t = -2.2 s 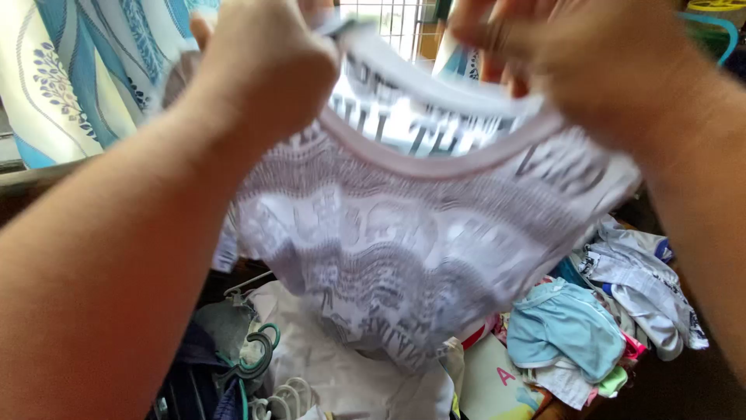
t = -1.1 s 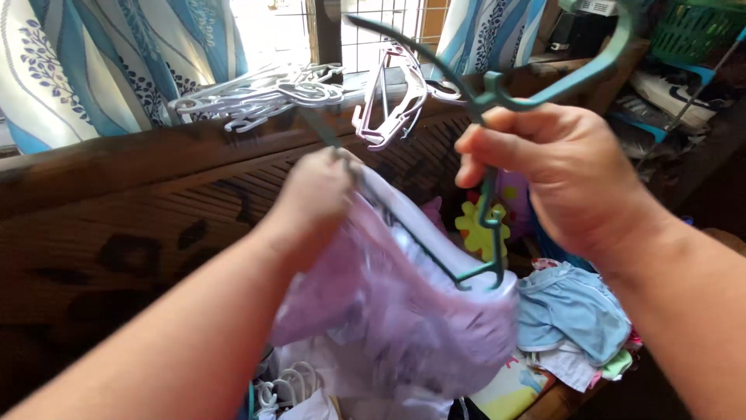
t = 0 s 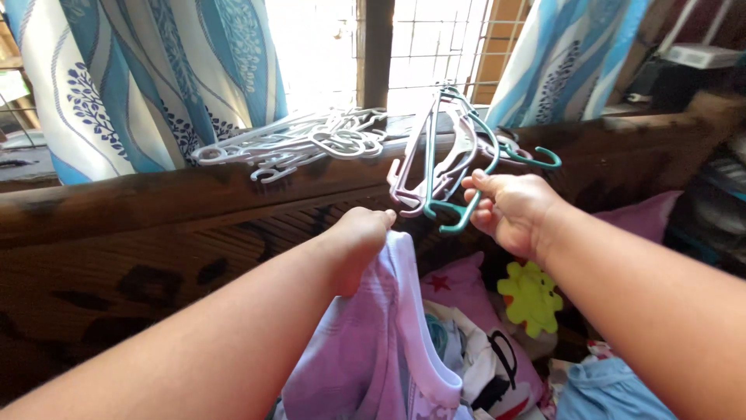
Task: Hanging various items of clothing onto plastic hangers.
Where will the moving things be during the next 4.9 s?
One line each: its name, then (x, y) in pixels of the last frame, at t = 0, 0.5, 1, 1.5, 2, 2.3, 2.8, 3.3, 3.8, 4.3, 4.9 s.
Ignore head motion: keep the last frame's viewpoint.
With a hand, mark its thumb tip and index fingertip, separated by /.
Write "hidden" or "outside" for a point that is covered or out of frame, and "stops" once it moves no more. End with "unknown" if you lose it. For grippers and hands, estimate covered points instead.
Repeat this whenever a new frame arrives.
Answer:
white shirt with grey elephant pattern: (367, 344) (385, 313) (374, 307) (374, 317) (397, 378) (466, 304) outside outside outside stops
dark green plastic hanger: (464, 161) (445, 149) (448, 137) (448, 135) (456, 153) stops
slate blue plastic hanger: hidden hidden hidden hidden hidden hidden hidden hidden hidden (376, 337) (404, 357)
left hand: (393, 212)/(389, 232) (412, 197)/(420, 210) (393, 151)/(404, 176) (389, 159)/(406, 190) (450, 268)/(437, 265) (438, 414)/(434, 370) (435, 378)/(432, 386) outside (448, 353)/(445, 356) (342, 352)/(354, 319) (379, 356)/(366, 345)
right hand: (474, 174)/(466, 185) (455, 159)/(449, 165) (449, 150)/(430, 160) (451, 163)/(428, 177) (416, 339)/(406, 323) (562, 226)/(506, 222) outside outside outside outside outside/(470, 418)

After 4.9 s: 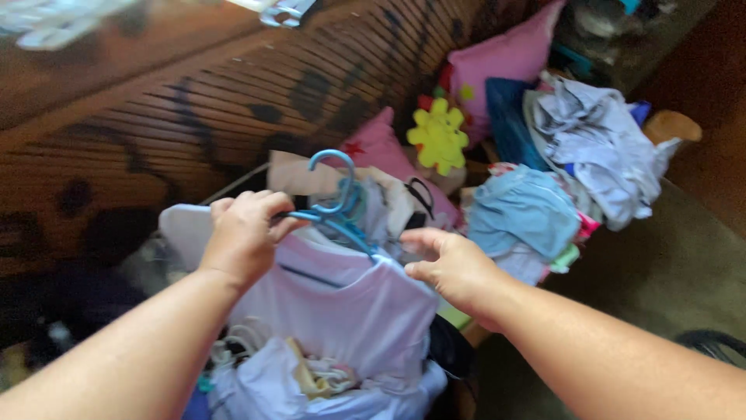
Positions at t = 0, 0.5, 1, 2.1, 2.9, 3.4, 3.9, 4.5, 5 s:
white T-shirt with pink print: (332, 303) (317, 263) (343, 125) (386, 198) (340, 182) (360, 203) (524, 109) (537, 258) outside
slate blue plastic hanger: (326, 219) (231, 23) outside outside outside outside stops
left hand: (302, 226)/(285, 221) (196, 28)/(159, 28) unknown
right hand: (406, 274)/(399, 251) (368, 111)/(359, 78) outside outside outside (354, 184)/(356, 187) outside (535, 235)/(526, 200) outside

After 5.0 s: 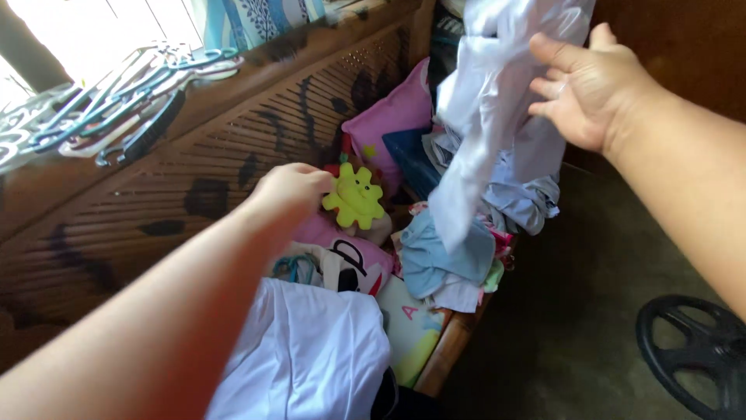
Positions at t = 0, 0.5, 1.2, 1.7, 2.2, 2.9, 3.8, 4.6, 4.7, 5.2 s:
white T-shirt with pink print: (501, 99) (463, 177) stops
cream tank top: hidden hidden hidden hidden hidden (187, 279) (164, 274) (207, 259) (204, 256) (180, 286)
bright blue plastic hanger: hidden (183, 318) (180, 324) (192, 329) (165, 139) (225, 213) (194, 211) (233, 218) (203, 220) (93, 164)
white sleeveless undershirt: hidden hidden hidden hidden hidden (271, 292) (221, 311) (169, 331) (165, 326) (184, 340)
bright blue plastic hanger: hidden hidden hidden (267, 307) (160, 155) (242, 217) (200, 274) (282, 272) (289, 264) (185, 299)
white tank top: (309, 350) (289, 364) (293, 384) outside (266, 356) (205, 416) outside outside outside outside
teal plastic hanger: hidden hidden hidden (294, 313) (251, 221) (240, 245) (194, 279) (178, 285) (172, 279) (173, 312)
left hand: (327, 189)/(329, 193) (240, 319)/(233, 303) (282, 309)/(306, 309) (285, 350)/(292, 357) (225, 296)/(260, 270) (182, 284)/(116, 225) (163, 259)/(111, 260) (76, 273)/(74, 283) (73, 259)/(69, 267) (80, 257)/(75, 263)
right hand: (525, 66)/(548, 32) (432, 300)/(432, 284) (311, 363)/(323, 321) outside (337, 253)/(362, 245) (241, 248)/(259, 251) (202, 216)/(215, 230) (298, 206)/(294, 206) (284, 206)/(282, 206) (202, 101)/(200, 97)

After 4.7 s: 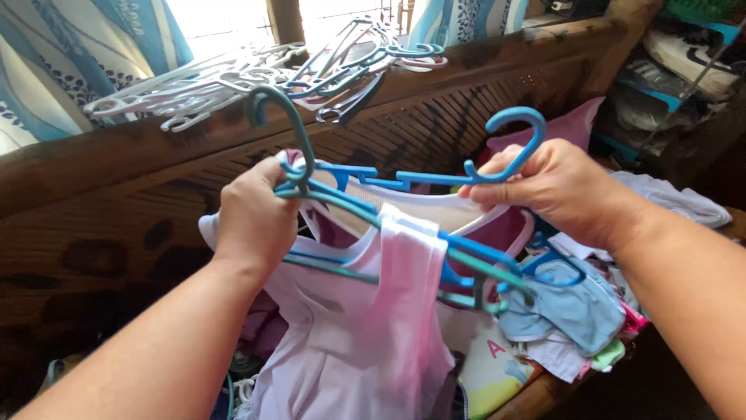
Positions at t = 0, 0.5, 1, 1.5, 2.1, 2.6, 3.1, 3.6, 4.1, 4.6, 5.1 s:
cream tank top: (431, 212) (418, 229) (292, 164) (288, 151) (482, 174) (662, 275) (722, 212) stops
bright blue plastic hanger: (455, 183) (425, 108) (366, 92) (348, 51) stops
white sleeveless undershirt: (338, 257) (366, 276) (353, 270) (342, 253) (408, 261) (535, 283) (529, 270) (568, 331) (559, 337) (555, 334) (511, 241)
bright blue plastic hanger: (455, 247) (376, 242) (346, 225) (349, 215) (456, 216) (615, 246) (581, 209) (575, 164) (547, 240) (616, 164) (614, 260)
white tank top: (356, 344) (355, 334) (340, 297) (343, 293) (384, 327) (498, 332) (474, 307) (424, 306) (424, 313) (420, 308) (479, 343)
teal plastic hanger: (356, 222) (364, 249) (337, 234) (335, 227) (439, 215) (593, 239) (565, 211) (456, 206) (472, 208) (476, 204) (546, 233)
left hand: (301, 178)/(293, 183) (320, 178)/(312, 182) (305, 186)/(290, 200) (289, 188)/(292, 187) (412, 182)/(409, 162) (551, 210)/(555, 189) (528, 199)/(529, 180) (452, 159)/(421, 143) (458, 163)/(434, 161) (441, 169)/(431, 169) (533, 195)/(530, 182)
right hand: (484, 195)/(476, 194) (484, 85)/(476, 80) (402, 48)/(394, 61) (392, 141)/(376, 125) (465, 246)/(451, 253) (663, 281)/(651, 277) (583, 225)/(568, 229) (568, 156)/(562, 192) (557, 239)/(567, 241) (671, 204)/(641, 204) (577, 246)/(571, 238)

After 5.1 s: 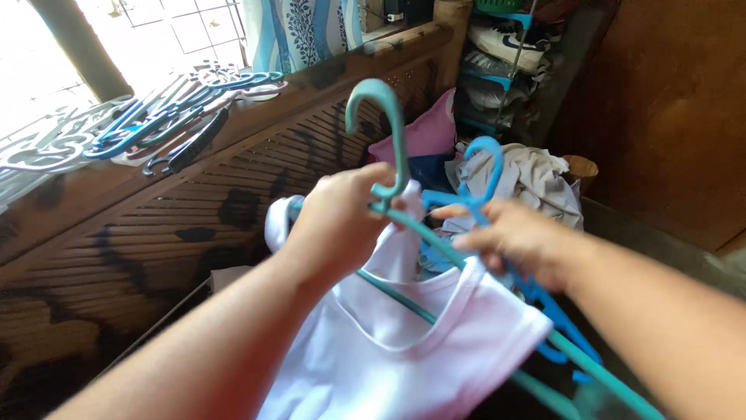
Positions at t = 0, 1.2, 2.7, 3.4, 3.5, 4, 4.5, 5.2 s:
white sleeveless undershirt: (402, 251) (537, 125) hidden (525, 157) (525, 157) (525, 157) hidden hidden
bright blue plastic hanger: (490, 239) (505, 219) (486, 113) (559, 283) (576, 299) (679, 387) (683, 381) (460, 181)
white tank top: (390, 367) (356, 329) (426, 333) (384, 331) (376, 345) (398, 300) (512, 120) (437, 175)
teal plastic hanger: (420, 239) (398, 205) (414, 118) (525, 258) (541, 284) (643, 358) (641, 345) (438, 177)
left hand: (398, 208)/(393, 196) (388, 214)/(385, 200) (443, 366)/(448, 327) (410, 266)/(404, 277) (408, 263)/(400, 267) (473, 190)/(473, 175) (503, 137)/(526, 110) (432, 186)/(440, 219)
right hand: (458, 236)/(453, 230) (450, 194)/(437, 185) (462, 128)/(459, 126) (513, 252)/(513, 252) (537, 258)/(540, 260) (638, 338)/(647, 343) (647, 332)/(652, 336) (470, 115)/(448, 136)

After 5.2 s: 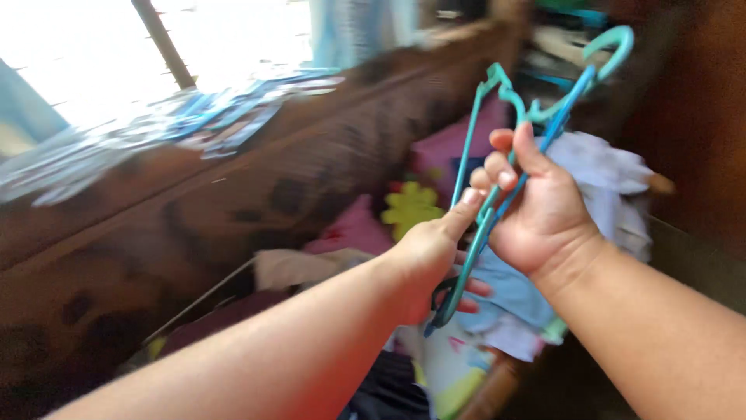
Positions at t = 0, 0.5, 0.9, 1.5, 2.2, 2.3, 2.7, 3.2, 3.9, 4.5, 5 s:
bright blue plastic hanger: (513, 192) (274, 131) (248, 80) (198, 88) stops
teal plastic hanger: (490, 187) (272, 105) (250, 66) (197, 73) stops
black shorts: (385, 391) (385, 391) (385, 391) (385, 391) (385, 391) (336, 361) (341, 388) (251, 415) (154, 289) outside (22, 413)
mint green wire hanger: hidden (343, 308) (343, 308) (343, 308) (343, 308) (343, 308) (348, 347) (331, 318) (261, 64) (335, 90) (337, 73)
left hand: (482, 194)/(485, 228) (256, 139)/(257, 167) (208, 105)/(209, 113) (197, 234)/(204, 233) (308, 321)/(307, 291) (308, 332)/(310, 296) (300, 377)/(324, 357) (283, 348)/(296, 325) (71, 154)/(60, 99) (130, 235)/(150, 214) (142, 201)/(186, 238)
right hand: (530, 126)/(503, 145) (270, 122)/(281, 136) (256, 76)/(265, 91) (289, 217)/(282, 209) (415, 326)/(410, 321) (424, 337)/(419, 332) (415, 346)/(410, 341) (347, 358)/(350, 313) (152, 23)/(228, 61) (305, 5)/(331, 60) outside/(390, 9)

